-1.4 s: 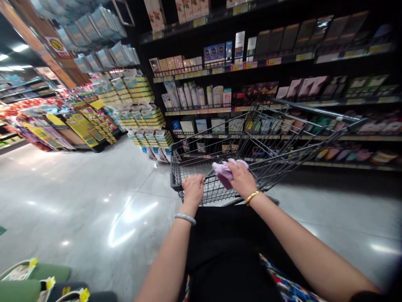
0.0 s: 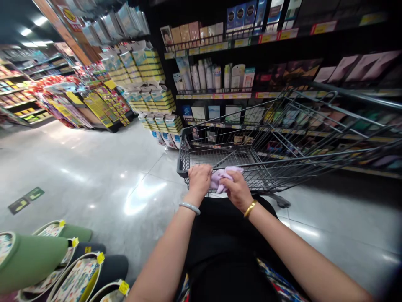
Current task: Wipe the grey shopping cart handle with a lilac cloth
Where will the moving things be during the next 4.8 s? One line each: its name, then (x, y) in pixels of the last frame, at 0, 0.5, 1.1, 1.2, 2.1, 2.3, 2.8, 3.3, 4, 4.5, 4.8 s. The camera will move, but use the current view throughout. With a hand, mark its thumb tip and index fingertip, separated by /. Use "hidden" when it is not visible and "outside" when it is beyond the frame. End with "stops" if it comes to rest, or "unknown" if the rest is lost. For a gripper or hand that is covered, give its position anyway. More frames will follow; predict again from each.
lilac cloth: (223, 178) (230, 158) (237, 162) (240, 158) (272, 156) (260, 156) (264, 156) (274, 158) (295, 157) (308, 161) (355, 164)
left hand: (210, 170)/(211, 172) (211, 171)/(212, 173) (210, 171)/(212, 173) (211, 171)/(212, 173) (225, 167)/(224, 172) (241, 167)/(242, 165) (245, 164)/(245, 169) (236, 163)/(235, 168) (269, 171)/(269, 163) stops
right hand: (223, 182)/(218, 180) (221, 163)/(225, 163) (232, 167)/(233, 164) (235, 164)/(237, 162) (263, 157)/(265, 156) (255, 160)/(257, 159) (262, 161)/(262, 157) (273, 162)/(273, 158) (290, 157)/(291, 153) (312, 165)/(307, 159) (347, 166)/(358, 155)

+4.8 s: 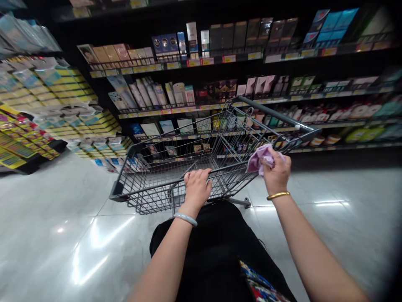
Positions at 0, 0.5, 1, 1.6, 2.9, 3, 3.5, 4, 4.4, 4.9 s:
lilac cloth: (263, 159) (242, 173) (228, 176) (201, 183) (157, 197) (159, 199) (156, 200) (170, 201) (178, 198) (192, 195)
grey wire shopping cart: (206, 159) (208, 158) (208, 158) (208, 156) (190, 158) (190, 160) (187, 162) (193, 161) (196, 157) (200, 153)
left hand: (210, 180)/(212, 171) (211, 180)/(212, 170) (209, 182)/(211, 169) (174, 192)/(178, 177) (141, 204)/(137, 195) (144, 204)/(141, 196) (152, 205)/(142, 196) (162, 210)/(164, 200) (170, 202)/(172, 197) (177, 196)/(177, 194)
right hand: (259, 162)/(263, 152) (239, 173)/(241, 169) (228, 177)/(229, 173) (200, 188)/(197, 183) (158, 200)/(151, 200) (160, 202)/(153, 203) (151, 208)/(147, 210) (172, 205)/(167, 206) (180, 201)/(175, 201) (194, 198)/(188, 198)

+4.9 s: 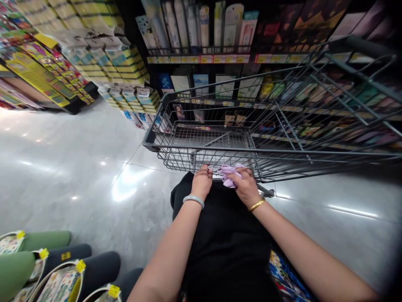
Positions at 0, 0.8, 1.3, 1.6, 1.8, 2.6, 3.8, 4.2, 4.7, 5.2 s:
lilac cloth: (231, 174) (253, 175) (270, 175) (306, 170) (295, 179) (350, 177) outside (338, 169) (276, 182) (289, 181)
grey wire shopping cart: (252, 124) (263, 121) (275, 124) (281, 128) (281, 130) (278, 133) (287, 134) (295, 132) stops
left hand: (211, 170)/(210, 167) (213, 173)/(212, 166) (234, 177)/(235, 168) (262, 175)/(265, 167) (275, 176)/(277, 162) (307, 160)/(307, 146) (302, 161)/(303, 143) stops
right hand: (233, 178)/(226, 176) (255, 180)/(249, 176) (275, 179)/(268, 175) (302, 176)/(299, 169) (306, 181)/(299, 175) (362, 176)/(366, 170) outside (335, 177)/(346, 171) (282, 174)/(282, 173) (294, 176)/(296, 176)

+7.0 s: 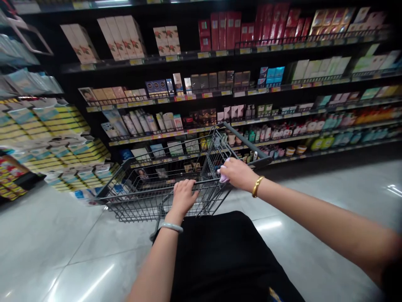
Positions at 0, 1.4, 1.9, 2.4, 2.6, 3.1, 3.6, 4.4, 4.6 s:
lilac cloth: (224, 172) (251, 190) (248, 174) (230, 207) (226, 177) (213, 193) (215, 195) (237, 193) (222, 208)
grey wire shopping cart: (182, 179) (188, 181) (190, 179) (189, 174) (184, 176) (179, 180) (178, 183) (183, 187) (184, 187)
left hand: (197, 190)/(195, 183) (213, 194)/(214, 199) (231, 195)/(232, 205) (204, 212)/(205, 228) (194, 218)/(193, 236) (173, 235)/(168, 254) (152, 255)/(145, 281) (152, 247)/(139, 276) (149, 234)/(140, 262)
right hand: (225, 175)/(224, 175) (254, 193)/(251, 191) (253, 181)/(250, 183) (234, 212)/(228, 209) (228, 193)/(222, 190) (213, 204)/(208, 200) (215, 201)/(211, 197) (236, 193)/(231, 187) (225, 213)/(219, 201)

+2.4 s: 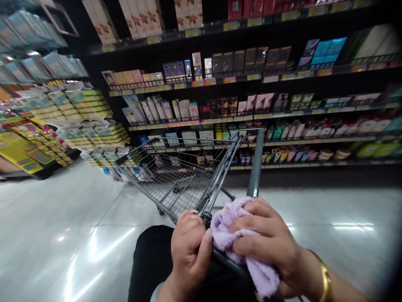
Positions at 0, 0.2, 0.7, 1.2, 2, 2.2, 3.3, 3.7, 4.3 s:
lilac cloth: (242, 239) (240, 192) (221, 210) (223, 212) (253, 213) (231, 231) (164, 253) (208, 238) (159, 208)
grey wire shopping cart: (193, 178) (188, 179) (183, 183) (180, 186) (185, 192) (187, 192) (189, 196) (175, 200) (167, 204)
left hand: (207, 231)/(205, 252) (193, 237)/(189, 260) (166, 253)/(157, 276) (138, 274)/outside (138, 266)/(123, 294) (137, 248)/(127, 274) (137, 247)/(136, 257) (139, 251)/(137, 267) (136, 256)/(135, 272)
right hand: (247, 250)/(238, 240) (241, 215)/(233, 209) (218, 227)/(213, 217) (221, 221)/(217, 213) (251, 212)/(246, 204) (233, 239)/(227, 221) (170, 270)/(157, 250) (218, 255)/(199, 236) (173, 215)/(161, 208)

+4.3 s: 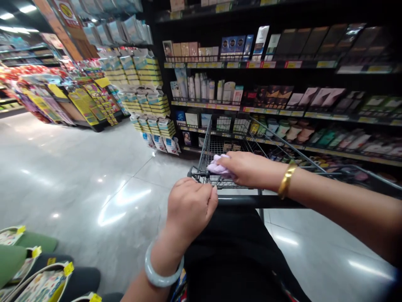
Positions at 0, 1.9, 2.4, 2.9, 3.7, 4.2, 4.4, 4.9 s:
lilac cloth: (220, 165) (316, 169) (327, 172) (312, 181) (296, 202) (267, 196) (256, 197) (279, 198)
grey wire shopping cart: (242, 159) (240, 159) (237, 157) (234, 156) (235, 158) (240, 156) (245, 154) (246, 155)
left hand: (215, 189)/(209, 200) (210, 189)/(203, 201) (204, 187)/(199, 199) (198, 186)/(196, 194) (200, 188)/(196, 198) (199, 185)/(197, 194) (207, 184)/(207, 186) (245, 189)/(234, 199)
right hand: (232, 174)/(221, 166) (303, 164)/(315, 168) (318, 172)/(317, 173) (305, 187)/(297, 179) (283, 212)/(282, 190) (270, 217)/(263, 197) (245, 213)/(245, 195) (268, 205)/(266, 193)

